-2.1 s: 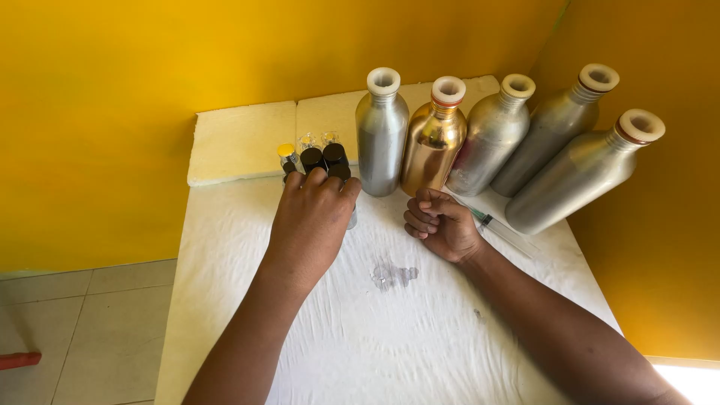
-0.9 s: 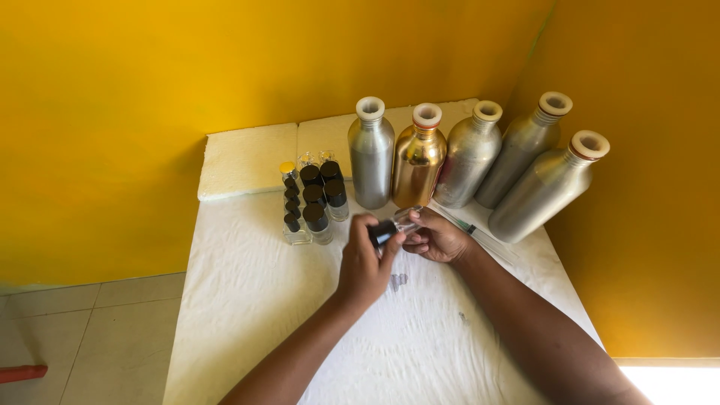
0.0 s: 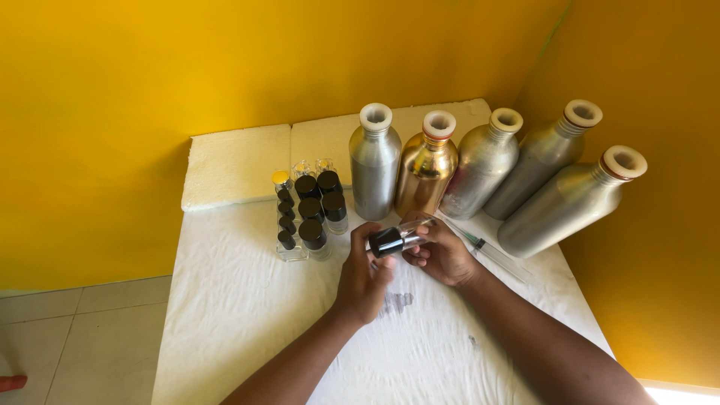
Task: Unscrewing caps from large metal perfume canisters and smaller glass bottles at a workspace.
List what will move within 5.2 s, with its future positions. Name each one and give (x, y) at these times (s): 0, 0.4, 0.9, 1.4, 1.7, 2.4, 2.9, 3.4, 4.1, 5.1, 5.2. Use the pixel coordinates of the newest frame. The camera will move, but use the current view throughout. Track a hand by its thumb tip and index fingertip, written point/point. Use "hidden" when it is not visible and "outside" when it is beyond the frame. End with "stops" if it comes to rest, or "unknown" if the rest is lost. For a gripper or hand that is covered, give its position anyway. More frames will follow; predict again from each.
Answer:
small clear glass bottle: (415, 233) (414, 245) (417, 240) (415, 225) (411, 226) (398, 236) (400, 231) (411, 224) (412, 222) (388, 264) (392, 267)
black spray cap with dip tube: (386, 242) (390, 263) (393, 256) (375, 249) (378, 245) (366, 241) (381, 254) (373, 258) (381, 258) (351, 244) (356, 244)
left hand: (393, 259)/(380, 230) (412, 268)/(390, 268) (408, 267)/(393, 265) (389, 259)/(396, 255) (382, 255)/(397, 247) (349, 230)/(383, 252) (376, 253)/(391, 243) (368, 251)/(389, 249) (384, 247)/(387, 256) (351, 244)/(358, 229) (367, 248)/(362, 225)
right hand: (420, 227)/(417, 233) (417, 226)/(422, 244) (422, 219)/(422, 234) (426, 218)/(412, 220) (425, 222)/(401, 217) (409, 234)/(382, 227) (415, 229)/(392, 223) (428, 218)/(398, 210) (428, 215)/(398, 210) (383, 268)/(372, 240) (384, 267)/(374, 237)

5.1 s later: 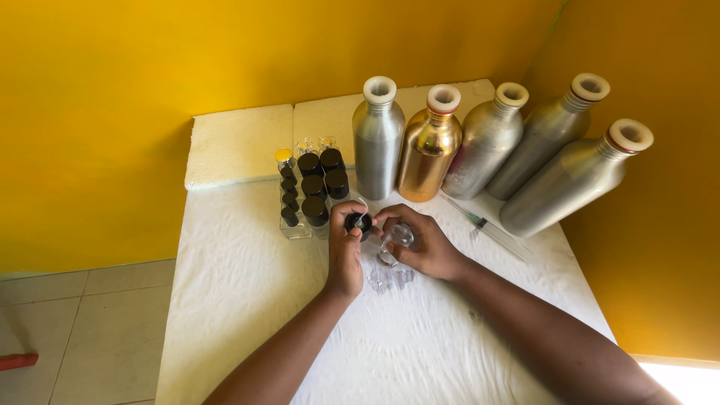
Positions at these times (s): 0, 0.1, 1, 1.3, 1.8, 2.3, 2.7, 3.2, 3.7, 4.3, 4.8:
black spray cap with dip tube: (358, 224) (362, 224) (374, 240) (371, 242) (367, 251) (361, 264) stops
large silver metal canister: (565, 186) (565, 186) (565, 186) (565, 186) (565, 186) (565, 186) (565, 186) (571, 194) (559, 196) (601, 235) (484, 258)
white plastic stopper with red ring: (630, 136) (630, 136) (630, 136) (630, 136) (630, 136) (630, 136) (630, 136) (641, 137) (628, 139) (701, 172) (541, 224)
left hand: (357, 223)/(364, 208) (373, 227)/(368, 205) (366, 216)/(380, 218) (360, 211)/(372, 212) (369, 238)/(380, 203) (464, 341)/(479, 324) (436, 291)/(444, 259) (437, 290)/(437, 254) (433, 287)/(436, 252) (432, 284)/(434, 248) (432, 280)/(426, 240)
right hand: (389, 249)/(379, 220) (390, 247)/(380, 217) (375, 249)/(388, 239) (373, 252)/(388, 234) (399, 250)/(384, 213) (624, 118)/(637, 120) (575, 160)/(608, 116) (595, 149)/(616, 118) (568, 163)/(608, 144) (608, 179)/(646, 147) (489, 229)/(502, 190)

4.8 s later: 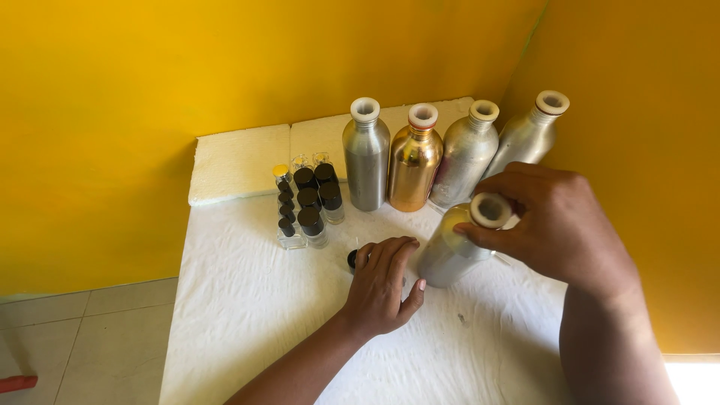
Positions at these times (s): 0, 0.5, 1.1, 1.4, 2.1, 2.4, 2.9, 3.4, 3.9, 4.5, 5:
large silver metal canister: (456, 245) (453, 246) (452, 255) (452, 264) (454, 266) (454, 266) (454, 269) (453, 272) (452, 273) (463, 270) (475, 265)
white plastic stopper with red ring: (491, 209) (471, 205) (485, 208) hidden hidden hidden hidden hidden hidden hidden (409, 187)
left hand: (422, 279)/(416, 242) (434, 261)/(436, 230) (473, 216)/(486, 196) (485, 214)/(490, 200) (488, 191)/(473, 199) (512, 199)/(472, 190) (508, 218)/(482, 197) (505, 220)/(460, 216) (513, 222)/(498, 211) (538, 210)/(485, 231) (427, 175)/(413, 192)
right hand: (469, 229)/(479, 194) (465, 245)/(462, 204) (481, 236)/(480, 220) (487, 230)/(491, 220) (494, 229)/(509, 223) (489, 236)/(499, 220) (503, 257)/(526, 255) (495, 252)/(534, 260) (488, 284)/(489, 263) (496, 306)/(489, 253) (491, 316)/(468, 225)

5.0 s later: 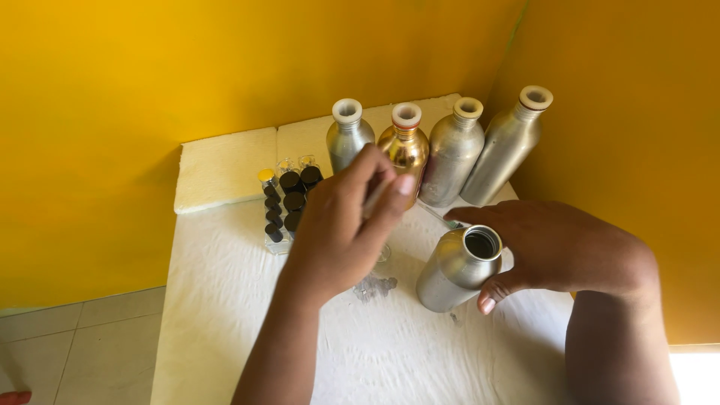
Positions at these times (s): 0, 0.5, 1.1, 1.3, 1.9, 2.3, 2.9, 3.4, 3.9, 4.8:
large silver metal canister: (501, 154) (501, 154) (508, 156) (539, 151) hidden hidden hidden hidden (454, 372) (446, 371)
white plastic stopper with red ring: (375, 199) (348, 240) hidden hidden hidden hidden hidden hidden hidden hidden
white plastic stopper with dark ring: (536, 97) (536, 97) (550, 102) (593, 94) hidden hidden hidden (433, 358) (429, 362) (407, 369)
left hand: (406, 180)/(395, 197) (382, 232)/(357, 227) (375, 210)/(357, 227) (357, 199)/(360, 200) (507, 399)/(530, 384) outside (487, 368)/(428, 341) (440, 356)/(444, 337) (461, 375)/(393, 338) (440, 372)/(394, 332)
right hand: (480, 319)/(456, 225) (537, 169)/(565, 92) (509, 159)/(522, 122) (542, 158)/(558, 109) outside/(539, 398) outside/(494, 395) (451, 391)/(431, 371) outside/(414, 360) (457, 396)/(435, 352) (442, 390)/(420, 344)

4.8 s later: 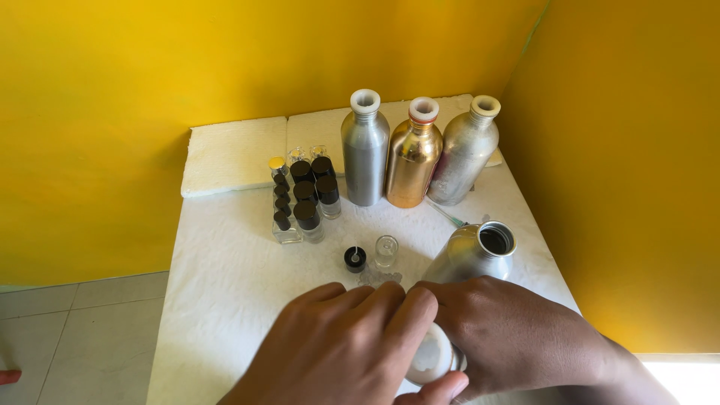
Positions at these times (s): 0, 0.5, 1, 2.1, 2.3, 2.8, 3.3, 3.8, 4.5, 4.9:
large silver metal canister: (456, 364) (565, 383) (645, 205) (521, 149) (521, 149) (519, 150) (517, 153) (508, 154) stops
white plastic stopper with dark ring: (429, 354) (330, 289) hidden hidden hidden hidden hidden hidden hidden hidden
left hand: (455, 363)/(410, 321) (339, 288)/(368, 292) (385, 243)/(391, 233) (470, 120)/(484, 105) (497, 97)/(513, 78) (484, 106)/(481, 103) (476, 104)/(474, 106) (488, 106)/(484, 102) (473, 122)/(490, 109) (498, 111)/(478, 97)
right hand: (449, 384)/(428, 338) (585, 382)/(550, 357) (649, 192)/(663, 137) (523, 148)/(536, 106) (525, 147)/(539, 111) (519, 148)/(538, 112) (523, 158)/(532, 115) (472, 142)/(528, 77) (471, 145)/(492, 117) (470, 144)/(493, 122)

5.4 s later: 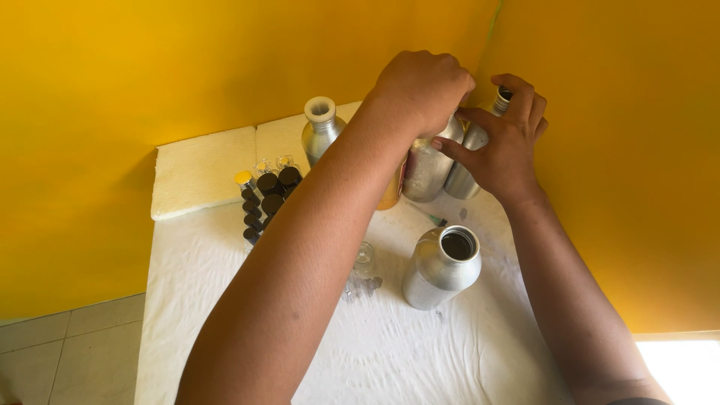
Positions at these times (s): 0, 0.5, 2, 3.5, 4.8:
white plastic stopper with red ring: hidden hidden (391, 113) (318, 91) hidden
left hand: (436, 106)/(450, 101) (453, 41)/(427, 21) (373, 135)/(378, 101) (316, 129)/(323, 103) (310, 125)/(315, 90)
right hand: (435, 143)/(458, 117) (435, 144)/(459, 121) (436, 146)/(460, 120) (487, 121)/(569, 37) (345, 206)/(315, 154)

